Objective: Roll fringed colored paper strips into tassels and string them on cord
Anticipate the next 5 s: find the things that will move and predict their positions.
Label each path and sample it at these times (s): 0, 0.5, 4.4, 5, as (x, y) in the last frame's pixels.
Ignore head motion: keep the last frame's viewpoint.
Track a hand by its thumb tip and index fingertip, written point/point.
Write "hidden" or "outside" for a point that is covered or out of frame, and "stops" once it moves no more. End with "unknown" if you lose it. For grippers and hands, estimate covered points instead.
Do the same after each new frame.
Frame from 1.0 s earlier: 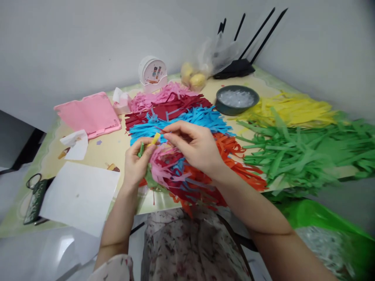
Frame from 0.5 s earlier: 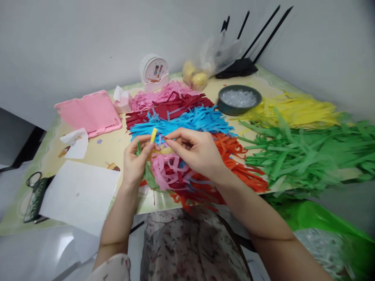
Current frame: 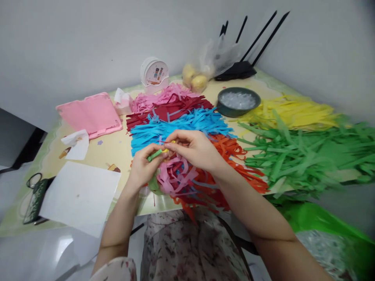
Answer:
multicolored paper tassel bundle: (175, 175) (176, 179) (159, 180) (159, 180)
thin red needle: (164, 144) (153, 145) hidden hidden
black smartphone: (47, 195) (47, 195) (51, 197) (32, 219)
left hand: (168, 154)/(168, 153) (167, 152)/(168, 152) (57, 205)/(50, 201) (11, 238)/(41, 207)
right hand: (164, 145)/(166, 147) (156, 150)/(152, 151) unknown

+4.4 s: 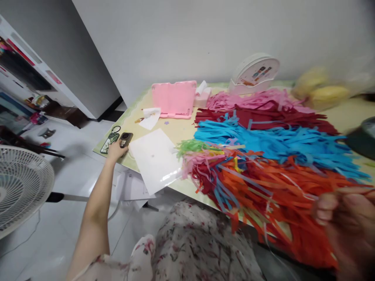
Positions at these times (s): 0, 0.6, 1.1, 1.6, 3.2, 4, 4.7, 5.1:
multicolored paper tassel bundle: (226, 173) (226, 173) (226, 173) (226, 173) (226, 173) (226, 173) (247, 166) (279, 152)
white cord: hidden hidden (369, 183) outside (278, 154) (315, 180) (309, 148) (361, 123)
left hand: (126, 147)/(122, 142) (112, 147)/(125, 141) (130, 143)/(127, 136) (316, 99)/(319, 64) (207, 69)/(201, 88) unknown

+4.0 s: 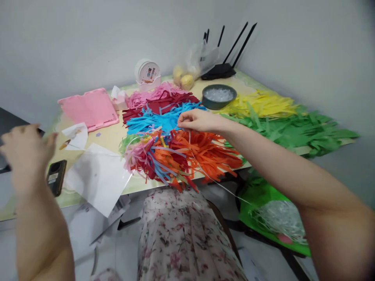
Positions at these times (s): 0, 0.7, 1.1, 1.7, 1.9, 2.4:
multicolored paper tassel bundle: (154, 155) (160, 150) (162, 133) (146, 129) (137, 131) (140, 124)
white cord: (189, 140) (177, 124) (177, 104) (178, 123) (177, 124) (145, 107)
right hand: (176, 127)/(181, 128) (183, 122)/(188, 125) (181, 105)/(187, 109) (140, 95)/(141, 95) unknown

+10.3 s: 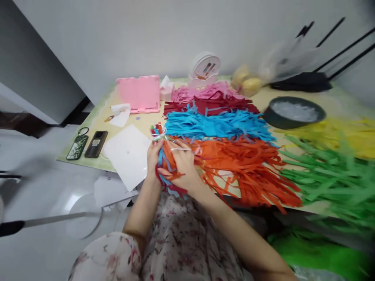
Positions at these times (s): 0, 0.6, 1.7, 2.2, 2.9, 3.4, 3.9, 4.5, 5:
multicolored paper tassel bundle: (167, 160) (181, 167) (166, 143) (175, 130) stops
white cord: (161, 137) (173, 147) hidden hidden hidden hidden hidden hidden hidden
white printed packaging envelope: (111, 191) (114, 190) hidden (131, 167) (222, 175) (236, 177) (228, 170) (225, 158) (221, 137)
left hand: (164, 137)/(166, 139) (110, 183)/(108, 180) unknown
right hand: (160, 165)/(164, 143) (185, 173)/(179, 157) (154, 127)/(165, 133) (175, 149)/(169, 136) (223, 179)/(213, 175) (247, 170)/(208, 173) (241, 162)/(228, 175) (237, 166)/(237, 184) (243, 164)/(245, 183)

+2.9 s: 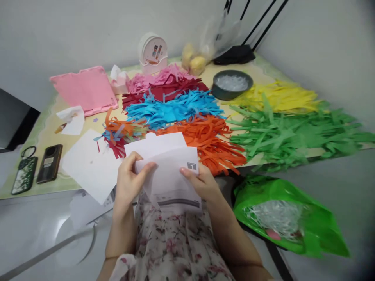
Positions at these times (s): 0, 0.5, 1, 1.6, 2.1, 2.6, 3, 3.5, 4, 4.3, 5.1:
white printed packaging envelope: (167, 172) (171, 174) (167, 167) (166, 154) (163, 131) (173, 157) (167, 161) (169, 161) (167, 162) (170, 168) (179, 170)
left hand: (152, 160)/(140, 168) (144, 159)/(125, 166) (139, 150)/(141, 153) (137, 147)/(138, 161) (141, 151)/(144, 159) (152, 166)/(150, 162) (145, 154)/(132, 153) (143, 153)/(136, 159) (144, 153)/(135, 149) (143, 157)/(144, 153) (162, 157)/(163, 157)
right hand: (180, 168)/(175, 165) (195, 155)/(171, 164) (189, 148)/(186, 162) (189, 152)/(194, 167) (194, 148)/(200, 164) (191, 144)/(200, 124) (190, 147)/(197, 144) (194, 147)/(198, 149) (193, 149)/(195, 144) (192, 151)/(186, 146) (188, 158)/(175, 161)

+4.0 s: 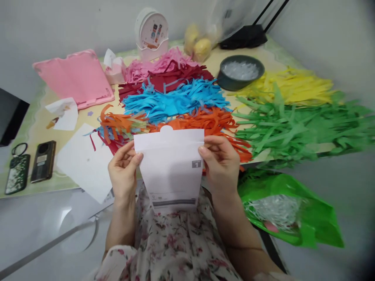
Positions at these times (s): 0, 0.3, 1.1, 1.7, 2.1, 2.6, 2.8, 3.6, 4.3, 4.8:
white printed packaging envelope: (171, 168) (175, 173) (181, 178) (191, 176) (189, 159) (176, 169) (172, 175) (161, 166) (156, 172) (156, 172)
left hand: (143, 153)/(134, 148) (142, 157)/(144, 152) (163, 157)/(165, 158) (175, 151)/(180, 148) (210, 200)/(227, 198) (153, 137)/(152, 143) (146, 138)/(147, 148) (144, 147)/(147, 139) (143, 153)/(146, 148) (142, 155)/(146, 151)
right hand: (198, 148)/(200, 142) (197, 150)/(191, 145) (193, 159)/(179, 163) (205, 151)/(191, 153) (216, 143)/(202, 143) (205, 154)/(198, 139) (201, 155)/(192, 146) (180, 153)/(175, 146) (176, 158)/(169, 145) (172, 162)/(169, 152)

